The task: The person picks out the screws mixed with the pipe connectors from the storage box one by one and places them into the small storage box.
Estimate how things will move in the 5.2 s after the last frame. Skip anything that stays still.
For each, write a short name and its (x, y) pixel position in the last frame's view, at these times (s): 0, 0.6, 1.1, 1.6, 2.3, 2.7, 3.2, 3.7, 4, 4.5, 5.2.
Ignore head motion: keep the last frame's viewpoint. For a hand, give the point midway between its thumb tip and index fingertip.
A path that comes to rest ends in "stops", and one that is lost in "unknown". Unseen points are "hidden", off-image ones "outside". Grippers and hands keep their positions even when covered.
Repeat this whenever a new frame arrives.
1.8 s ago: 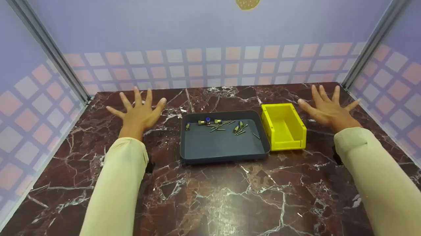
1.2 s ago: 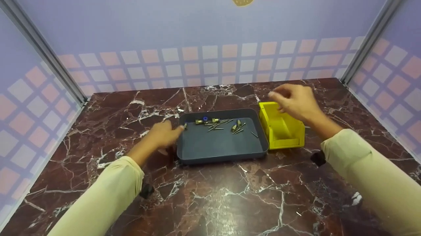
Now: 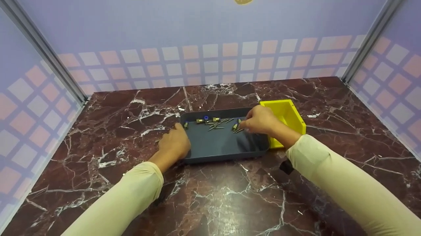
thin metal screw: hidden hidden hidden hidden (257, 120) (276, 110) (284, 107) (283, 109) (284, 111) (283, 113) (284, 120)
right hand: (240, 124) (242, 119) (250, 131) (240, 136) (254, 112) (272, 103) (280, 98) (279, 102) (280, 103) (279, 104) (266, 103)

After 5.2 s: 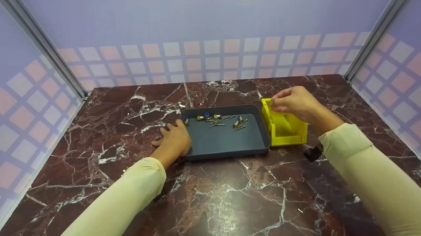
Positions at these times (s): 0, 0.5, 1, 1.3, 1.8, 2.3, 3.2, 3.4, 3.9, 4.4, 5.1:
thin metal screw: (241, 128) (241, 128) hidden hidden hidden hidden hidden hidden hidden (256, 115) (274, 107)
right hand: (268, 101) (243, 108) (237, 117) (239, 122) (237, 124) (238, 126) (235, 124) (231, 122) (238, 115) (252, 109) (271, 102)

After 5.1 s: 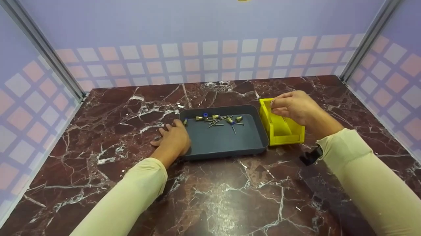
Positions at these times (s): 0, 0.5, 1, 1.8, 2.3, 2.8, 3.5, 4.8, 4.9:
thin metal screw: (272, 107) (283, 106) (286, 106) hidden hidden hidden hidden hidden hidden
right hand: (268, 102) (278, 101) (282, 100) (281, 100) (272, 100) (253, 102) (233, 113) (231, 126) (231, 127)

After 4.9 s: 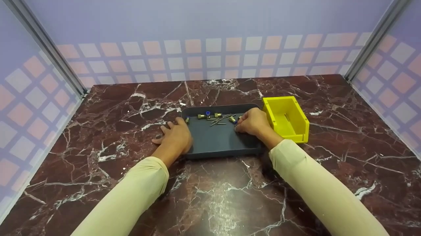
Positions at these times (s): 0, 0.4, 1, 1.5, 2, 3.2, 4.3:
thin metal screw: hidden hidden hidden (245, 121) (259, 110) (289, 108) hidden
right hand: (234, 126) (235, 127) (236, 127) (242, 117) (255, 104) (285, 102) (284, 103)

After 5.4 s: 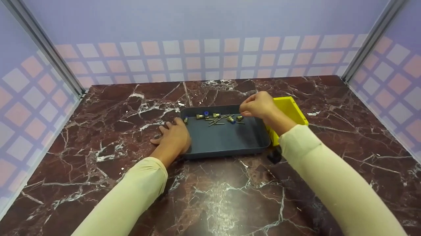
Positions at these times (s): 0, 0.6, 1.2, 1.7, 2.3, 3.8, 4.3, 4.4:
thin metal screw: (240, 123) hidden hidden hidden hidden (264, 109) (281, 107) (282, 107)
right hand: (238, 106) (237, 113) (239, 118) (241, 118) (235, 127) (262, 105) (276, 101) (278, 102)

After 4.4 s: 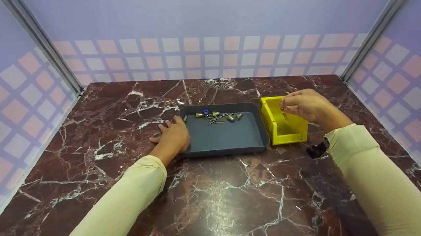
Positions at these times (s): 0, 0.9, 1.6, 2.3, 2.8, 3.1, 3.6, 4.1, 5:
right hand: (278, 101) (276, 102) (244, 103) (228, 106) (229, 106) (228, 107) (224, 110) (219, 116) (223, 115)

